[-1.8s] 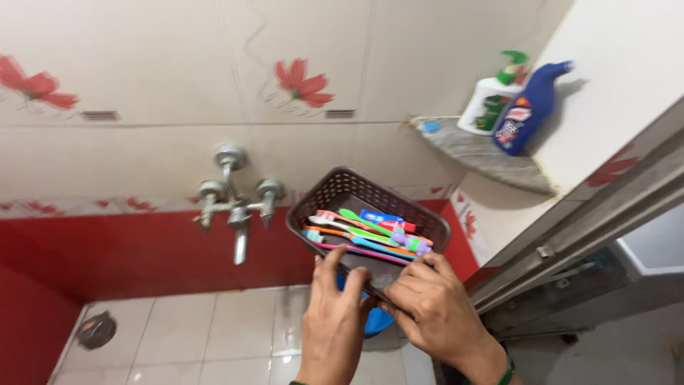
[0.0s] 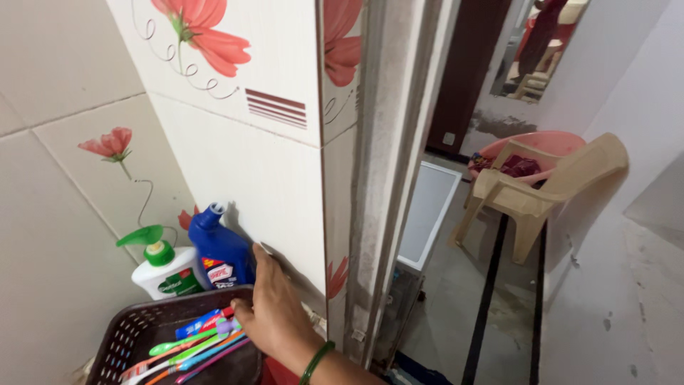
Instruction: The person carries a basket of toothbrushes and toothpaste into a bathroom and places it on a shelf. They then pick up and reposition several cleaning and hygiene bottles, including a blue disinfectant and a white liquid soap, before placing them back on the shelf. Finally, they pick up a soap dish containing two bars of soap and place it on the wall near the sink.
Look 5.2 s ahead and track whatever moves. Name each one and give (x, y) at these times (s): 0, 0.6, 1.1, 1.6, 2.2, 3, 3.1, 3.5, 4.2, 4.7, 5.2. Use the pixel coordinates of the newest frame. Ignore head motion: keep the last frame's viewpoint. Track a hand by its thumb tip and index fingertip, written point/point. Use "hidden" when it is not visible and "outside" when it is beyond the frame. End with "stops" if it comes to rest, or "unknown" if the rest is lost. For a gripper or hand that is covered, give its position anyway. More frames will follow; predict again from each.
brown plastic basket of toothbrushes: (176, 344) (181, 337) (187, 327) (192, 333) (210, 334) (232, 326) (229, 328) (224, 329) (220, 323) (211, 318) (219, 321)
white Dettol pump bottle: (169, 273) (169, 273) (169, 273) (169, 273) (176, 264) (205, 241) stops
left hand: (239, 367)/(214, 359) (233, 373)/(208, 367) (169, 367)/(139, 342) (161, 285)/(104, 267) (181, 274)/(144, 253) (205, 263)/(168, 231) (189, 292)/(158, 267) (155, 356)/(142, 343) (246, 369)/(132, 362) (225, 357)/(114, 357) (253, 248)/(204, 212)
right hand: (237, 303)/(264, 244) (248, 296)/(258, 284) (253, 296)/(258, 262) (252, 298)/(251, 266) (268, 294)/(262, 263) (282, 293)/(277, 258) (282, 293)/(275, 257) (278, 293)/(270, 259) (275, 289)/(266, 274) (271, 287)/(262, 280) (282, 269)/(279, 235)

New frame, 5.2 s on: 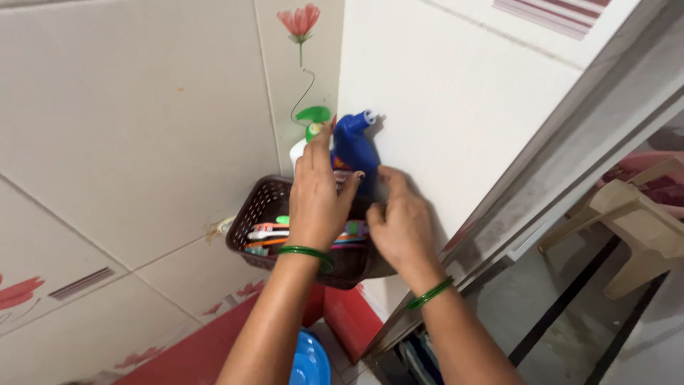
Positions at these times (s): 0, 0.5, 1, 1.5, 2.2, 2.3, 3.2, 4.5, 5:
brown plastic basket of toothbrushes: (299, 232) (307, 219) (349, 198) (325, 196) (308, 207) (300, 209) (306, 206) stops
blue Harpic cleaner bottle: (358, 153) (365, 152) (352, 130) (196, 133) (148, 211) (148, 219) (211, 260) (218, 279) (156, 260)
white Dettol pump bottle: (305, 150) (305, 150) (305, 150) (305, 150) (305, 150) (305, 150) (328, 131) (226, 206) (170, 214)
left hand: (360, 172)/(325, 117) (371, 170)/(344, 116) (362, 146)/(337, 97) (203, 131)/(190, 121) (159, 214)/(110, 180) (160, 224)/(112, 192) (230, 267)/(195, 229) (199, 273)/(210, 232) (155, 256)/(136, 220)
right hand: (377, 204)/(385, 167) (376, 201)/(394, 154) (380, 190)/(402, 129) (309, 275)/(315, 239) (338, 256)/(321, 244) (336, 256)/(318, 245) (326, 139)/(343, 99) (196, 196)/(196, 178) (321, 244)/(319, 234)

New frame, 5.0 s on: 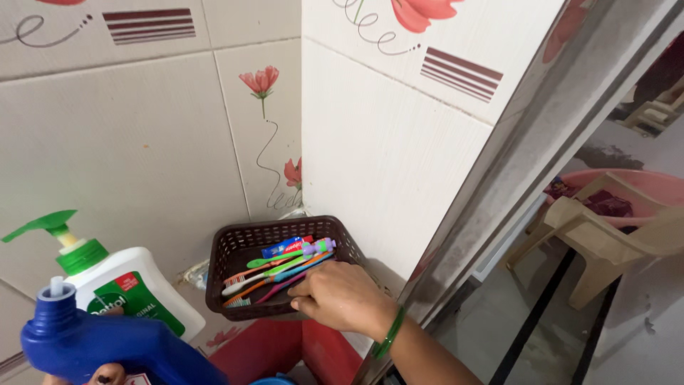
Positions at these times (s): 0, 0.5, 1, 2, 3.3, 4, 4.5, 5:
brown plastic basket of toothbrushes: (281, 265) (308, 250) (303, 244) (303, 244) hidden hidden hidden hidden
blue Harpic cleaner bottle: (112, 351) (172, 344) (197, 346) outside hidden hidden hidden hidden
white Dettol pump bottle: (126, 294) (166, 284) (171, 287) outside hidden hidden hidden hidden
left hand: (111, 347)/(86, 309) (158, 345)/(134, 302) (202, 348)/(168, 310) outside unknown
right hand: (297, 305)/(293, 294) (306, 291)/(304, 282) (343, 249)/(335, 238) outside/(177, 353) unknown

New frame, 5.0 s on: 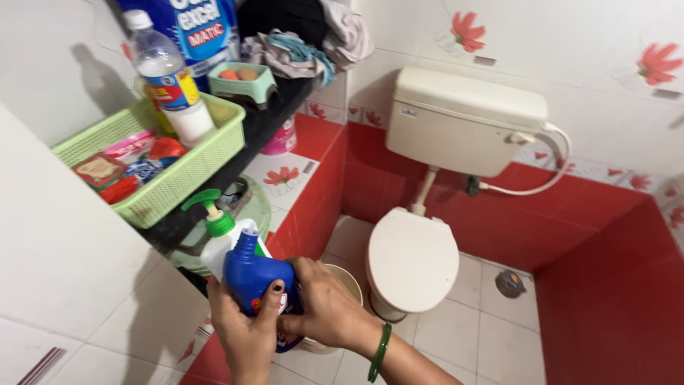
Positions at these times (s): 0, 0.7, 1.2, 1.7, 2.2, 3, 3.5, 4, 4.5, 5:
blue Harpic cleaner bottle: (263, 289) (232, 190) (278, 96) (229, 76) (216, 26) (207, 53) (206, 66) (204, 65) (199, 78) (192, 46)
white Dettol pump bottle: (227, 247) (190, 179) (198, 186) (135, 147) (65, 111) (95, 112) (103, 108) (92, 122) (95, 126) (84, 112)
left hand: (281, 283)/(249, 267) (244, 216)/(207, 197) (220, 203)/(207, 185) (168, 170)/(151, 146) (112, 134)/(85, 107) (136, 133)/(104, 102) (140, 130)/(111, 97) (133, 146)/(106, 118) (133, 151)/(105, 119) (123, 139)/(98, 109)
right hand: (282, 325)/(287, 268) (245, 241)/(237, 196) (278, 144)/(283, 119) (229, 126)/(239, 104) (216, 80)/(230, 63) (218, 90)/(237, 65) (216, 115)/(228, 84) (210, 117)/(221, 91) (211, 126)/(210, 102) (221, 103)/(220, 75)

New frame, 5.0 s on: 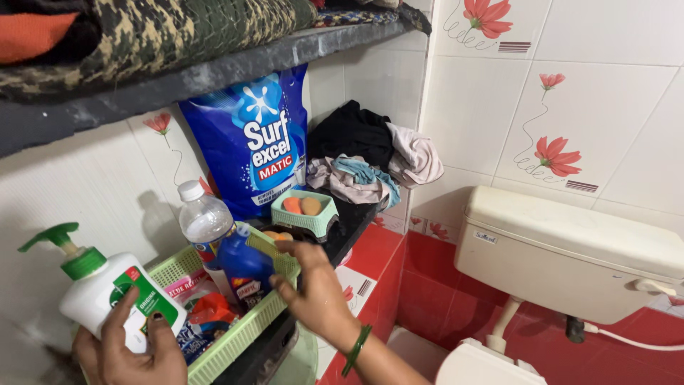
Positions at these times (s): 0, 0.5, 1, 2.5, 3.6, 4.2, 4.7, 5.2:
white Dettol pump bottle: (120, 302) (281, 285) (321, 240) (318, 216) (331, 250) (343, 261) (419, 267) (561, 260)
clear plastic bottle with white cap: (208, 235) (208, 235) (215, 231) (192, 227) (223, 234) (216, 232) stops
left hand: (156, 327)/(136, 297) (282, 326)/(248, 293) (228, 241)/(179, 218) (222, 231)/(153, 217) (234, 274)/(200, 237) (260, 293)/(223, 256) (408, 283)/(391, 250) (525, 281)/(522, 255)
right hand: (274, 282)/(278, 246) (279, 314)/(283, 257) (315, 246)/(326, 214) (316, 220)/(327, 194) (328, 252)/(339, 232) (339, 267)/(351, 245) (417, 273)/(428, 251) (546, 278)/(556, 256)

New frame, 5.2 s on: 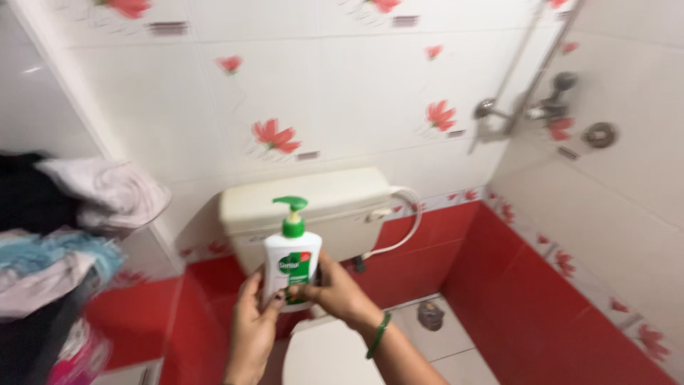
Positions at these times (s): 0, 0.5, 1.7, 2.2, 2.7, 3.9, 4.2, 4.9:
white Dettol pump bottle: (292, 267) (312, 198) (309, 168) (307, 169) (310, 170) (310, 170) (310, 170) hidden
left hand: (281, 294)/(269, 266) (299, 226)/(286, 217) (309, 208)/(297, 184) (306, 212)/(298, 187) (273, 266)/(261, 234) outside outside unknown
right hand: (289, 291)/(292, 257) (316, 207)/(324, 190) (320, 181)/(323, 168) (316, 187)/(324, 172) (292, 261)/(293, 235) outside outside outside

